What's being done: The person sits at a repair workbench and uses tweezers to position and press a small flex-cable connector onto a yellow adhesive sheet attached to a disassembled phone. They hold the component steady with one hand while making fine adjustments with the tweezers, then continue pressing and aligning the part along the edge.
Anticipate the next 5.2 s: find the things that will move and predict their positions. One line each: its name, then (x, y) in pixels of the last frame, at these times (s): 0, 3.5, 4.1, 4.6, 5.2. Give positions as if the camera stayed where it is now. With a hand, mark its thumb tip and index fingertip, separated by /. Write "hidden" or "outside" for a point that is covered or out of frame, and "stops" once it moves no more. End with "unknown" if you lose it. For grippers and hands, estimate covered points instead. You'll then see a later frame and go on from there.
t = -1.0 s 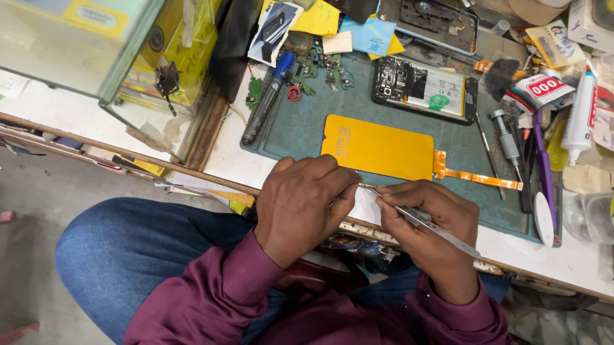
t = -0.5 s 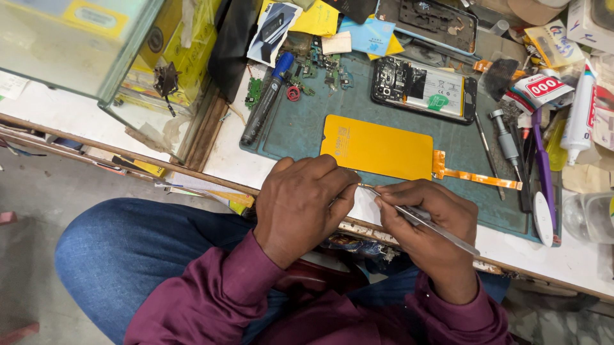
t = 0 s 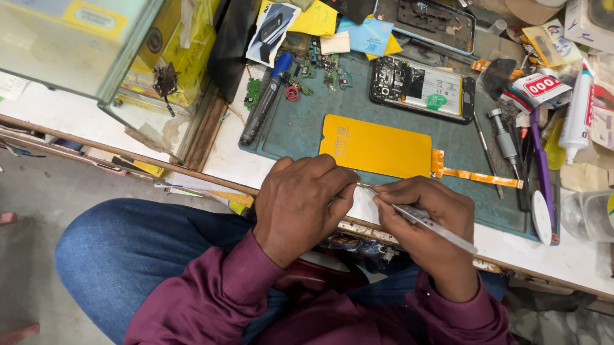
metal tweezers: (424, 221) hidden (442, 212) (423, 225) (407, 227)
left hand: (352, 189)/(350, 182) (394, 167)/(403, 148) (351, 193)/(354, 179) (348, 192)/(345, 180) (347, 190)/(345, 181)
right hand: (378, 201)/(387, 196) (461, 179)/(467, 177) (402, 197)/(414, 183) (380, 204)/(391, 191) (371, 210)/(378, 203)

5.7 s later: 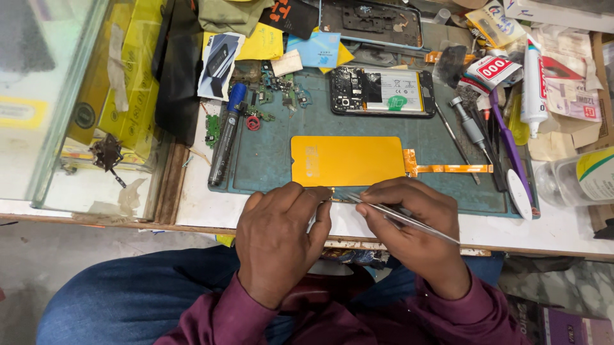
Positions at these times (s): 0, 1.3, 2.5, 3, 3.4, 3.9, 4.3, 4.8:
metal tweezers: (403, 218) (391, 215) (397, 215) (487, 173) (475, 155) (425, 172) (413, 165) (406, 191)
left hand: (326, 206)/(324, 198) (328, 208)/(329, 196) (327, 209)/(327, 196) (330, 206)/(326, 197) (330, 205)/(327, 196) (332, 204)/(329, 197) (338, 202)/(331, 196) (335, 210)/(326, 200)
right hand: (362, 208)/(370, 197) (358, 206)/(362, 197) (360, 208)/(366, 198) (470, 167)/(448, 158) (464, 166)/(488, 144) (421, 186)/(426, 141) (416, 165)/(407, 163) (381, 191)/(380, 184)

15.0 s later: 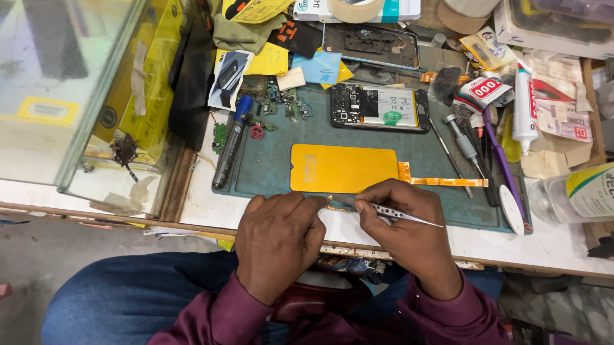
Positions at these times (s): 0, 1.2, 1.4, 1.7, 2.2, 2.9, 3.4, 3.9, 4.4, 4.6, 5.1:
metal tweezers: (386, 211) (404, 196) (408, 197) (399, 196) (393, 197) (387, 200) (390, 192) (385, 195) (395, 195) (393, 195) (386, 195)
left hand: (315, 220)/(322, 204) (322, 213)/(320, 202) (324, 215)/(324, 203) (328, 213)/(327, 203) (329, 211)/(327, 206) (330, 213)/(326, 207) (329, 212)/(327, 204) (329, 214)/(327, 204) (324, 214)/(324, 203) stops
right hand: (358, 207)/(363, 200) (382, 198)/(384, 187) (378, 199)/(377, 194) (369, 202)/(368, 196) (364, 201)/(364, 196) (361, 202)/(360, 201) (364, 197)/(362, 193) (359, 199)/(360, 197) (366, 199)/(364, 195) (359, 199)/(358, 195) (354, 199)/(352, 195)

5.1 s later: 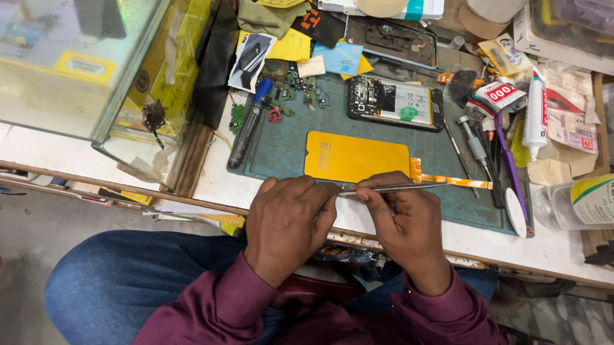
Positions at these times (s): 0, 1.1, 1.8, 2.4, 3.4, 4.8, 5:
metal tweezers: (395, 189) (387, 195) (398, 188) (402, 194) (453, 176) (439, 208) (466, 193)
small thin gold flex cable: (342, 194) (343, 194) (343, 194) (348, 197) (345, 193) (281, 151) (282, 152)
left hand: (333, 202)/(334, 192) (333, 200)/(333, 192) (332, 199)/(332, 191) (340, 201)/(337, 193) (339, 202)/(337, 190) (273, 156)/(269, 144) (298, 175)/(294, 163)
right hand: (363, 191)/(361, 187) (358, 192)/(358, 190) (372, 189)/(372, 188) (371, 191)/(372, 191) (439, 179)/(440, 150) (421, 195)/(420, 174) (464, 193)/(444, 175)

